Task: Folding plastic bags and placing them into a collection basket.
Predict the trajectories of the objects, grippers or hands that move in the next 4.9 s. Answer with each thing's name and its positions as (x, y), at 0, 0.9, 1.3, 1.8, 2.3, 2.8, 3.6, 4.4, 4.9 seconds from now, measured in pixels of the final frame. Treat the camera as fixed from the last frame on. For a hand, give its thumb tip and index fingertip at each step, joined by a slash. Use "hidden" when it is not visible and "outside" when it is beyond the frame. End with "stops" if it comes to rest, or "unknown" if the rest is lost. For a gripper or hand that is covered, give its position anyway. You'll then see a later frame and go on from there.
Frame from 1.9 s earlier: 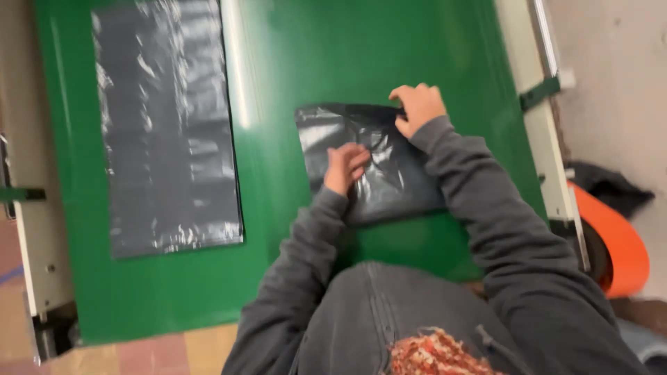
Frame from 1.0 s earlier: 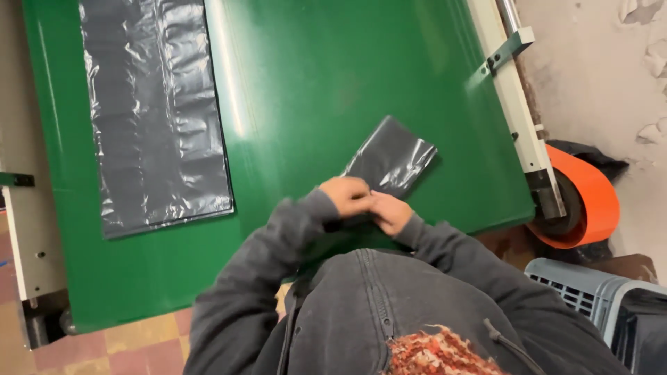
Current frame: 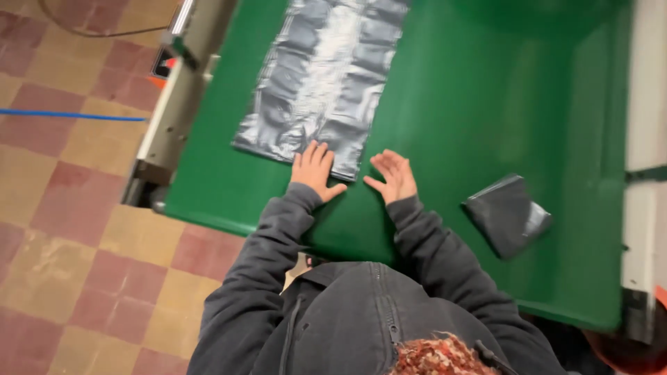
black plastic bag: (507, 216) (507, 216) (507, 216) (507, 216) (507, 216) (507, 216) (507, 216) (570, 371) outside
black plastic bag: (325, 71) (363, 150) (369, 133) (365, 131) (359, 139) (363, 140) (402, 178) (444, 202) outside
left hand: (343, 186)/(331, 151) (278, 198)/(279, 189) (333, 61)/(328, 50) (343, 56)/(333, 48) (294, 69)/(323, 85) (319, 160)/(320, 156) (417, 166)/(413, 155) (480, 196)/(478, 189) (551, 297)/(572, 290)
right hand: (400, 160)/(385, 154) (393, 231)/(393, 223) (423, 96)/(429, 88) (409, 86)/(419, 73) (402, 143)/(397, 133) (352, 176)/(352, 148) (431, 190)/(441, 189) (511, 217)/(557, 196) outside

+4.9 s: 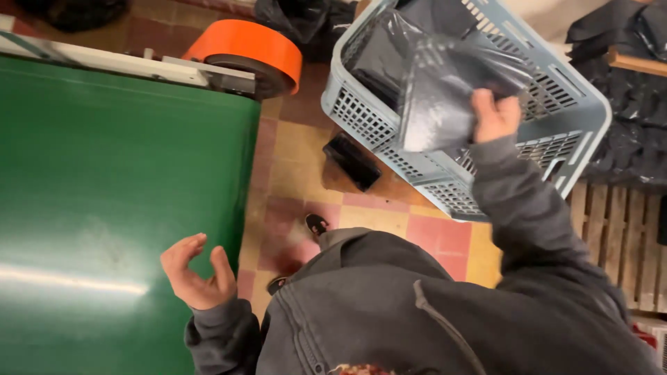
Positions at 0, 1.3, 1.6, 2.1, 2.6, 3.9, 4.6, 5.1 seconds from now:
black plastic bag: hidden (13, 232) (42, 201) (64, 182) (64, 281) (101, 249) (120, 240) (145, 193)
left hand: (214, 245)/(193, 240) (204, 269)/(153, 273) (210, 267)/(167, 263) (207, 269)/(160, 266) (152, 368)/(140, 359) (53, 334)/(69, 281) (162, 286)/(158, 285) (106, 234)/(113, 235)
right hand: (479, 92)/(480, 90) (273, 138)/(275, 112) (178, 136)/(169, 96) (175, 120)/(184, 98) (165, 152)/(175, 176) (100, 211)/(86, 224) (164, 267)/(122, 269) (176, 176)/(171, 178)

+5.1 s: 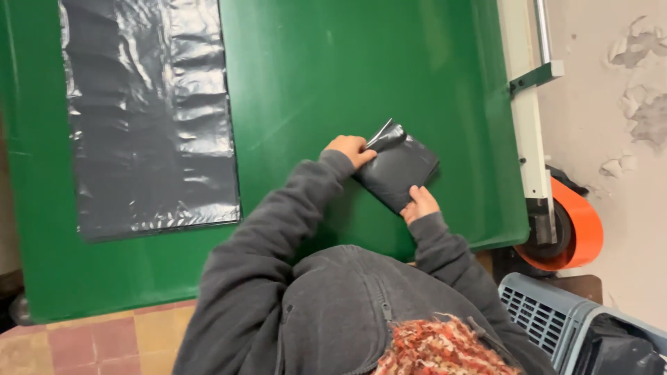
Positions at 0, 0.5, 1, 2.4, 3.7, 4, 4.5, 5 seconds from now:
black plastic bag: (397, 167) (407, 154) (407, 154) (407, 154) (407, 154) (407, 154) (402, 164) (462, 220)
black plastic bag: (151, 104) (151, 108) (147, 103) (208, 100) (273, 155) (351, 166) (411, 158) (467, 217)
left hand: (376, 153)/(366, 152) (235, 204)/(201, 170) (220, 188)/(214, 180) (145, 91)/(195, 94) (254, 142)/(232, 131) (321, 159)/(318, 149) (393, 144)/(379, 122) (447, 209)/(460, 199)
right hand: (414, 187)/(409, 182) (287, 186)/(282, 167) (243, 186)/(219, 158) (252, 68)/(242, 54) (287, 173)/(288, 174) (365, 173)/(382, 164) (419, 165)/(446, 151) (470, 223)/(489, 206)

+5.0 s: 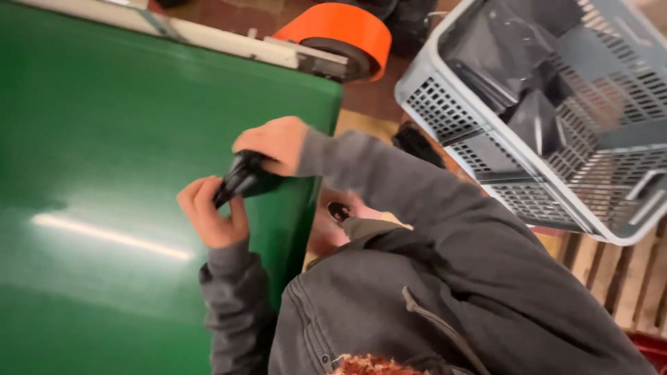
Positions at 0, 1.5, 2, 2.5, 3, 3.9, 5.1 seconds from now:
black plastic bag: hidden (2, 162) (116, 170) (135, 172) (130, 218) (144, 195) (218, 176)
left hand: (231, 191)/(216, 180) (218, 249)/(203, 252) (245, 246)/(210, 232) (243, 236)/(212, 233) (148, 284)/(142, 280) (131, 211)/(132, 208) (179, 197)/(196, 200)
right hand: (263, 167)/(237, 149) (251, 122)/(239, 100) (244, 123)/(252, 84) (233, 113)/(237, 82) (223, 122)/(219, 131) (135, 144)/(119, 134) (250, 172)/(246, 173)

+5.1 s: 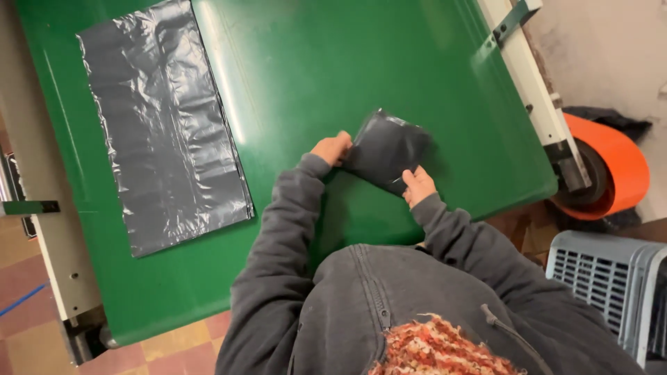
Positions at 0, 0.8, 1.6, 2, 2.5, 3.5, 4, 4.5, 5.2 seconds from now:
black plastic bag: (389, 152) (394, 132) (394, 132) (394, 132) (394, 132) (394, 132) (394, 132) (397, 129) (493, 209)
black plastic bag: (165, 127) (147, 134) (198, 155) (233, 133) (195, 121) (243, 167) (268, 162) (391, 130) (485, 202)
left hand: (347, 135)/(350, 148) (241, 226)/(207, 200) (160, 186)/(156, 174) (167, 108)/(160, 111) (149, 119)/(195, 126) (209, 161)/(228, 181) (237, 154)/(225, 153) (369, 109)/(357, 108) (476, 199)/(489, 182)
right hand: (403, 172)/(397, 168) (248, 174)/(241, 163) (295, 146)/(291, 135) (251, 74)/(248, 58) (219, 79)/(212, 72) (276, 190)/(275, 185) (285, 168)/(292, 170) (407, 124)/(438, 98) (502, 220)/(515, 189)

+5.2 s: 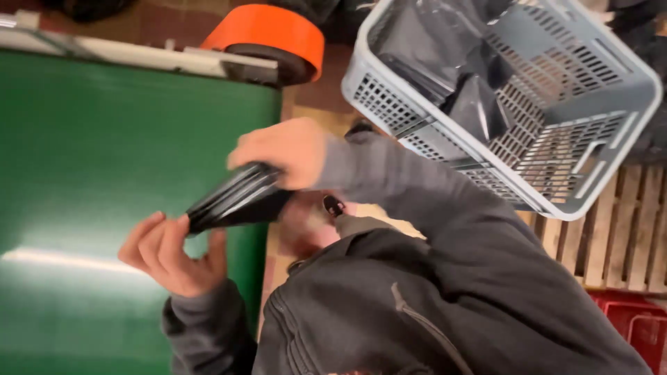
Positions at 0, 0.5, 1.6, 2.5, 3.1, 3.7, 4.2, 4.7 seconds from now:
black plastic bag: (242, 200) (502, 91) hidden hidden hidden hidden hidden hidden
black plastic bag: (238, 196) (503, 91) hidden hidden hidden hidden hidden hidden
black plastic bag: hidden hidden outside outside outside (59, 225) (41, 240) (77, 295)
left hand: (213, 222)/(186, 217) (264, 212)/(253, 201) (190, 293)/(201, 304) (159, 249)/(125, 246) (125, 230)/(112, 231) (38, 253)/(34, 255) (57, 239)/(35, 251) (93, 324)/(107, 272)
right hand: (271, 182)/(234, 164) (523, 99)/(531, 96) (147, 195)/(147, 198) (126, 109)/(126, 67) (94, 76)/(85, 63) (41, 138)/(49, 123) (62, 157)/(42, 139) (143, 198)/(130, 208)

